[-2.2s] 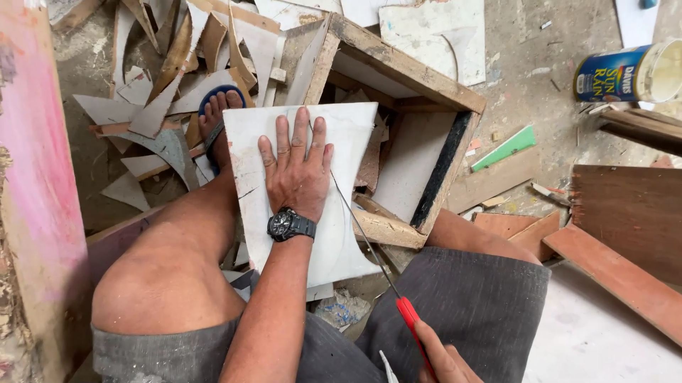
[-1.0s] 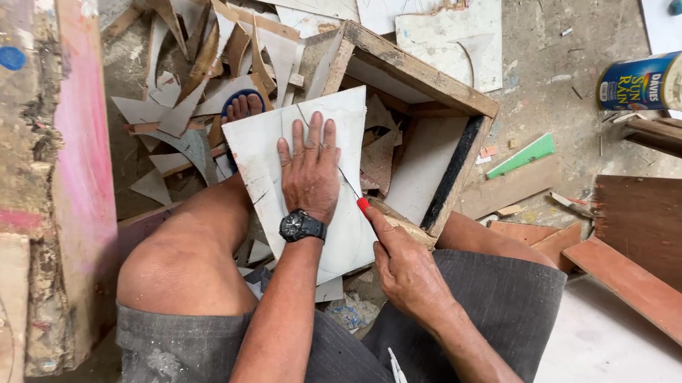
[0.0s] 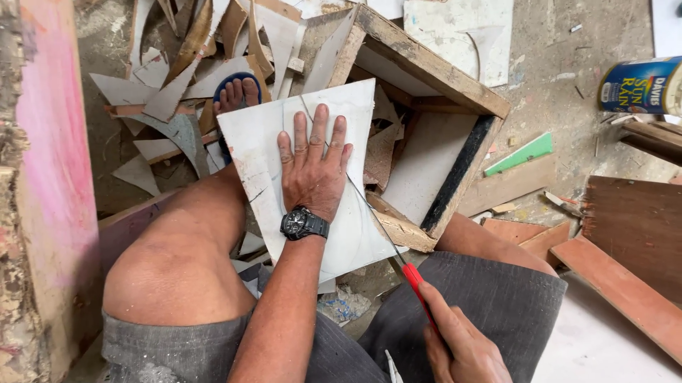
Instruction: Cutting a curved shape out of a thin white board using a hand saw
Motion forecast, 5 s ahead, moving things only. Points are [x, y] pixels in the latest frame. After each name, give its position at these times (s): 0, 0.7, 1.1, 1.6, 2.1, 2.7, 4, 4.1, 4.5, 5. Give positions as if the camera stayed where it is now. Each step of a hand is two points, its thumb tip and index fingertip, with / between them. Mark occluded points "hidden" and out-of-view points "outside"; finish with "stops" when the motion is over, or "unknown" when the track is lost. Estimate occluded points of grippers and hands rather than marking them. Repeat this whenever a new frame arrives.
red-handled hand saw: [408, 268] [365, 208] [395, 257] [380, 238] [401, 274] [373, 225] [414, 294] [395, 266] [377, 235] [420, 307]
right hand: [432, 331]/[429, 283] [378, 255]/[373, 211] [416, 319]/[415, 269] [393, 286]/[386, 240] [424, 337]/[415, 290] [385, 274]/[382, 231] [444, 357]/[429, 315] [409, 322]/[403, 272] [387, 287]/[385, 240] [443, 378]/[437, 328]

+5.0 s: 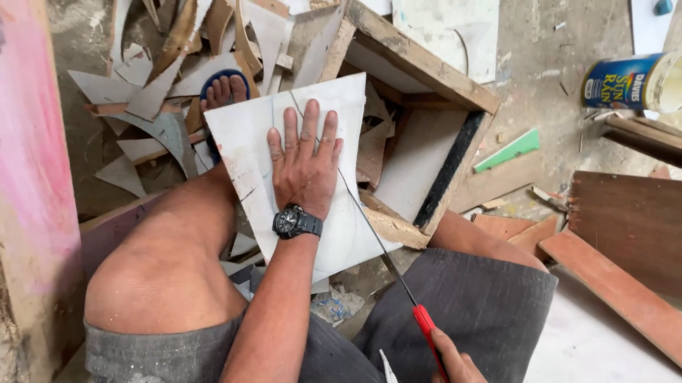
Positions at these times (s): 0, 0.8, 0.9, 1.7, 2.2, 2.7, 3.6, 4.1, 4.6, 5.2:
red-handled hand saw: [416, 305] [377, 228] [379, 228] [421, 299] [383, 242] [383, 249] [373, 231] [421, 320] [370, 231] [373, 224]
left hand: [340, 138]/[333, 111] [340, 144]/[337, 116] [342, 146]/[337, 120] [353, 148]/[347, 123] [353, 147]/[346, 120] [349, 147]/[345, 122] [349, 146]/[344, 119] [350, 149]/[345, 119] [348, 146]/[340, 119] [352, 152]/[344, 124]
right hand: [440, 375]/[432, 326] [392, 273]/[384, 230] [396, 272]/[386, 231] [456, 368]/[441, 321] [399, 294]/[393, 245] [396, 295]/[388, 248] [385, 278]/[380, 234] [435, 369]/[423, 311] [381, 277]/[377, 234] [386, 274]/[380, 228]

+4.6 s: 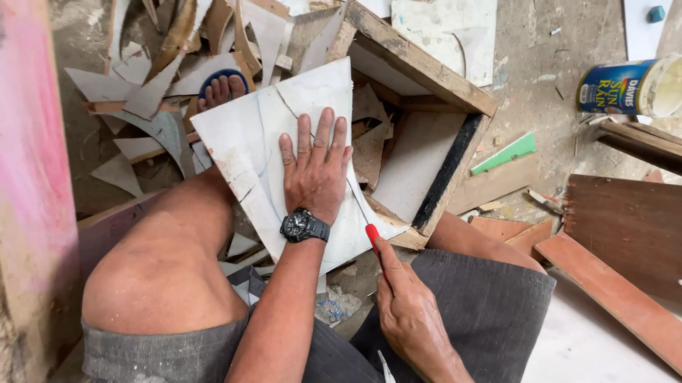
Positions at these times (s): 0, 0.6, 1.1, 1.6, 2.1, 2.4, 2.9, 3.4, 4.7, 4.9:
red-handled hand saw: [371, 230] [374, 223] [413, 286] [376, 227] [413, 288] [381, 236] [408, 287] [383, 239] [378, 219] [374, 218]
left hand: [350, 145]/[343, 118] [354, 151]/[347, 123] [352, 148]/[347, 120] [350, 146]/[347, 120] [349, 146]/[347, 121] [349, 148]/[347, 122] [348, 147]/[347, 120] [347, 145]/[345, 119] [350, 153]/[347, 126] [359, 157]/[350, 129]
right hand: [382, 276]/[378, 233] [386, 273]/[381, 227] [447, 341]/[429, 308] [387, 277]/[386, 234] [441, 345]/[420, 300] [393, 284]/[390, 243] [435, 342]/[421, 303] [397, 292]/[392, 243] [393, 262]/[382, 221] [385, 263]/[380, 220]

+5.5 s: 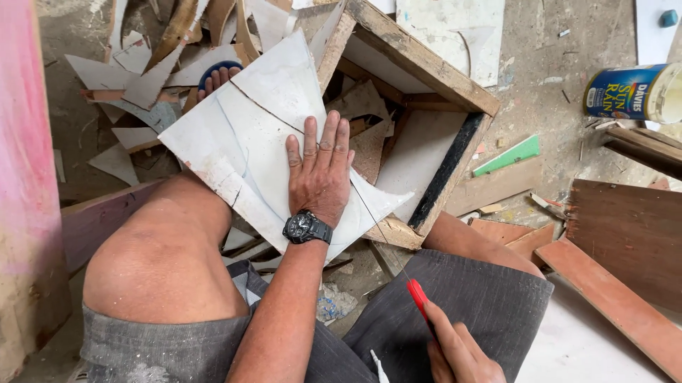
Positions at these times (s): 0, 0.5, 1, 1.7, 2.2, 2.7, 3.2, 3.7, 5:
red-handled hand saw: [411, 283] [373, 221] [392, 255] [368, 211] [371, 221] [418, 300] [377, 240] [396, 272] [363, 212]
left hand: [350, 149]/[345, 120] [348, 147]/[345, 119] [341, 151]/[350, 123] [349, 150]/[347, 122] [344, 146]/[343, 120] [327, 152]/[342, 121] [336, 149]/[344, 122] [331, 151]/[344, 122] [338, 148]/[342, 121]
right hand: [441, 342]/[430, 304] [386, 271]/[382, 227] [406, 310]/[399, 259] [383, 258]/[378, 218] [383, 268]/[375, 223] [444, 374]/[438, 324] [387, 294]/[389, 246] [411, 328]/[400, 273] [373, 258]/[372, 215]

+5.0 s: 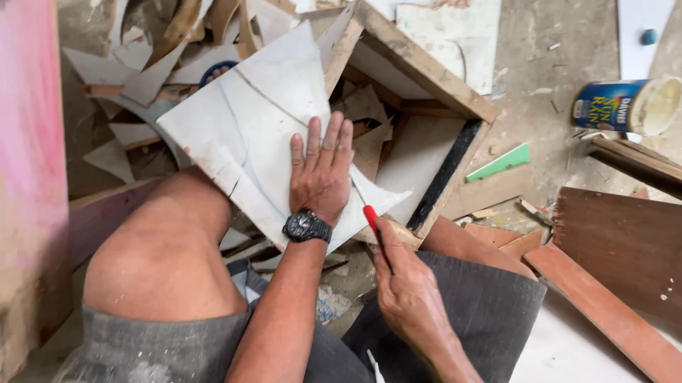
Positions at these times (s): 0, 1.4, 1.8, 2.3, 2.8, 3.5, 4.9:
red-handled hand saw: [369, 212] hidden [378, 231] [377, 226] [412, 300] [374, 223] [421, 272]
left hand: [344, 148]/[348, 121] [337, 149]/[352, 123] [338, 151]/[351, 122] [331, 154]/[349, 122] [328, 154]/[351, 122] [332, 153]/[350, 120] [345, 156]/[334, 130]

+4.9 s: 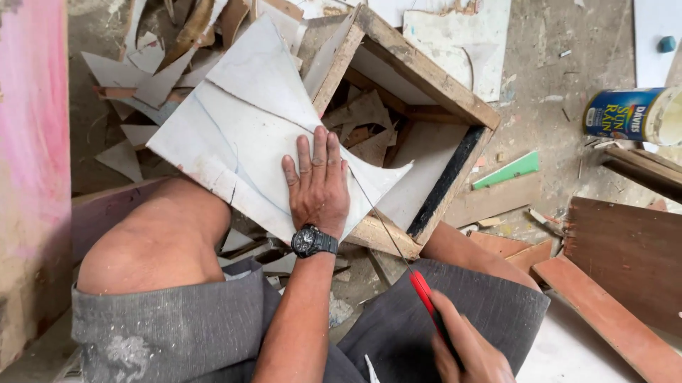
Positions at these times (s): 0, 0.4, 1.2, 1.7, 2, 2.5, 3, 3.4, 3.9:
red-handled hand saw: [415, 276] [382, 222] [392, 234] [378, 212] [398, 245] [379, 216] [378, 222] [377, 223] [371, 221]
right hand: [437, 332]/[431, 286] [395, 266]/[393, 226] [404, 278]/[397, 234] [390, 257]/[385, 216] [414, 299]/[406, 251] [390, 261]/[388, 220] [386, 267]/[387, 225] [382, 264]/[387, 226] [378, 261]/[379, 218]

